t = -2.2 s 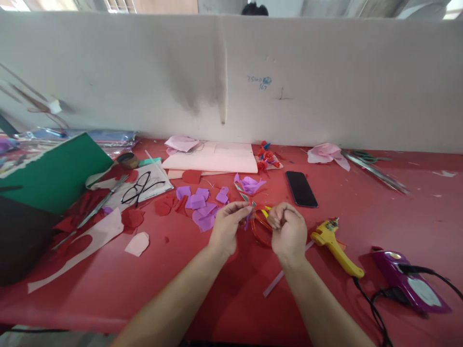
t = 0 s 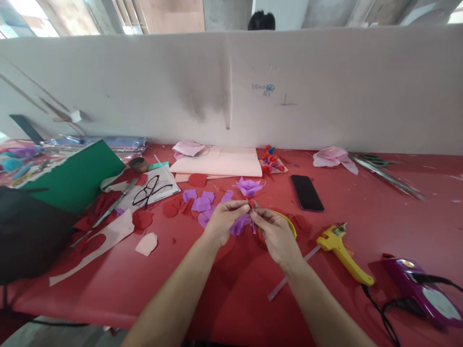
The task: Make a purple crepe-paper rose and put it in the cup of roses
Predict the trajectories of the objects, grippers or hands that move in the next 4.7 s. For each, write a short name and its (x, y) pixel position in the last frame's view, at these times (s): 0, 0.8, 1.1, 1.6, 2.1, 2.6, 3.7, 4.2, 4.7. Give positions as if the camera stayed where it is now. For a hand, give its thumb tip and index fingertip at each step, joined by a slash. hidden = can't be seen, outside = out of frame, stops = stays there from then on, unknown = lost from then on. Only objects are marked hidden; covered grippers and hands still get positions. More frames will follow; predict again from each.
purple crepe-paper rose: (249, 188) (246, 190) (246, 189) (246, 189) (246, 189) (254, 203) hidden hidden (275, 188)
left hand: (252, 207)/(252, 205) (251, 206)/(250, 209) (251, 204)/(253, 208) (249, 203)/(252, 208) (247, 201)/(251, 209) (255, 211)/(257, 211) (147, 167)/(130, 164) (147, 166)/(135, 164) (155, 170)/(143, 161)
right hand: (252, 214)/(251, 213) (247, 215)/(245, 214) (244, 219)/(244, 213) (247, 218)/(245, 211) (245, 220)/(245, 214) (254, 219)/(252, 224) unknown

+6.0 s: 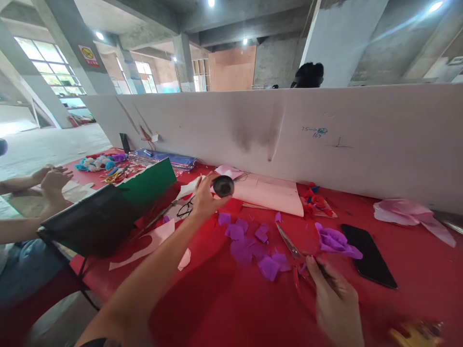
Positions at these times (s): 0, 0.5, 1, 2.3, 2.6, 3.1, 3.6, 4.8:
purple crepe-paper rose: (336, 242) (334, 240) (353, 246) (306, 234) (302, 233) (300, 226) (288, 222) (306, 173)
small dark round cup: (223, 186) (259, 228) (257, 233) (258, 235) (257, 235) (257, 233) (257, 230) (285, 186)
pale paper offcut strip: (190, 188) (216, 208) (209, 210) (208, 212) (207, 213) (207, 215) (207, 215) (200, 180)
left hand: (229, 194)/(220, 177) (268, 245)/(257, 213) (268, 249)/(262, 221) (266, 247)/(262, 223) (265, 248)/(261, 223) (267, 247)/(259, 222) (262, 242)/(256, 221) (192, 178)/(191, 179)
right hand: (307, 260)/(305, 257) (310, 257)/(311, 256) (307, 248)/(312, 244) (277, 233)/(284, 234) (276, 233)/(279, 236) (274, 233)/(278, 232) (264, 239)/(270, 230) (280, 190)/(288, 190)

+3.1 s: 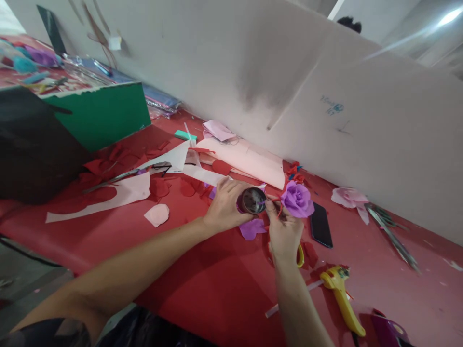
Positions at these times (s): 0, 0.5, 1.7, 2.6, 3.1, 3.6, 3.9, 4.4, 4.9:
purple crepe-paper rose: (297, 200) (290, 194) (302, 152) (285, 153) stops
small dark round cup: (252, 200) (249, 197) (275, 162) (260, 169) stops
red paper rose: hidden hidden hidden hidden hidden (299, 173) (305, 171) (313, 157) (279, 149)
pale paper offcut strip: (197, 173) (197, 173) (186, 130) (171, 113) stops
left hand: (258, 214)/(254, 190) (253, 209)/(252, 188) (178, 121)/(175, 124) (267, 173)/(267, 162) (258, 162)/(253, 151) (261, 163)/(256, 161) (261, 166)/(257, 164) (266, 171)/(269, 172) (251, 165)/(252, 167)
right hand: (267, 203)/(267, 202) (258, 207)/(263, 199) (274, 162)/(280, 164) (277, 179)/(278, 172) (303, 182)/(295, 178) (302, 185)/(291, 182) (305, 179)/(303, 176) (299, 167)/(299, 165) (273, 157)/(273, 154)

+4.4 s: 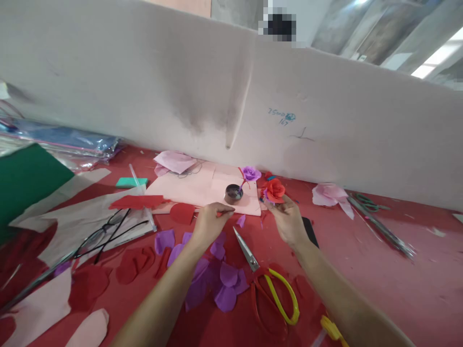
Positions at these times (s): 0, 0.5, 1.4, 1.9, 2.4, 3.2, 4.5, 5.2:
red paper rose: (274, 190) (239, 180) (230, 175) (226, 176) (230, 179) stops
left hand: (230, 212)/(235, 210) (215, 204)/(217, 203) stops
right hand: (264, 200)/(265, 194) (236, 188)/(237, 183) (230, 185)/(231, 183) (229, 185)/(227, 186) (247, 202)/(242, 203) (290, 188)/(283, 187) (240, 197)/(242, 202) (240, 192)/(242, 196)

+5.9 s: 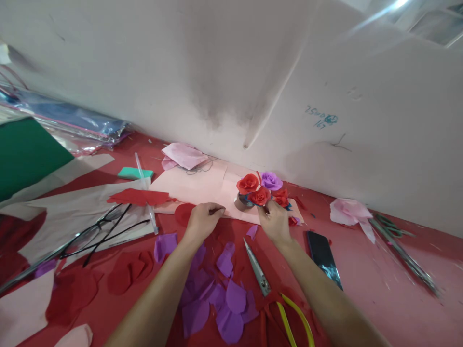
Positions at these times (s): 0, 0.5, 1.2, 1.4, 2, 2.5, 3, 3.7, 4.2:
purple crepe-paper rose: (271, 181) (271, 181) (271, 181) (271, 181) (271, 181) (271, 178) (267, 177) (262, 175) (262, 175)
small dark round cup: (243, 202) (243, 202) (243, 202) (243, 202) (243, 202) (246, 204) (250, 205) (256, 206) (256, 206)
red paper rose: (247, 183) (247, 183) (247, 183) (247, 183) (247, 183) (250, 190) (261, 194) (278, 200) (278, 200)
red paper rose with blue leaves: (259, 196) (259, 199) (257, 201) (256, 201) (256, 201) (257, 202) (267, 202) (278, 201) (278, 201)
red paper rose: hidden hidden hidden hidden hidden hidden (316, 188) (246, 256) (236, 188)
left hand: (222, 210)/(226, 210) (222, 210)/(226, 210) (223, 209)/(224, 209) (224, 209)/(224, 208) (241, 215)/(235, 192) (256, 212)/(250, 198) unknown
right hand: (261, 204)/(260, 210) (260, 206)/(261, 214) (265, 208)/(259, 206) (282, 211)/(277, 209) (294, 209)/(288, 202) (295, 208)/(291, 203) (318, 202)/(315, 201) (265, 289)/(259, 287) (277, 261)/(272, 247)

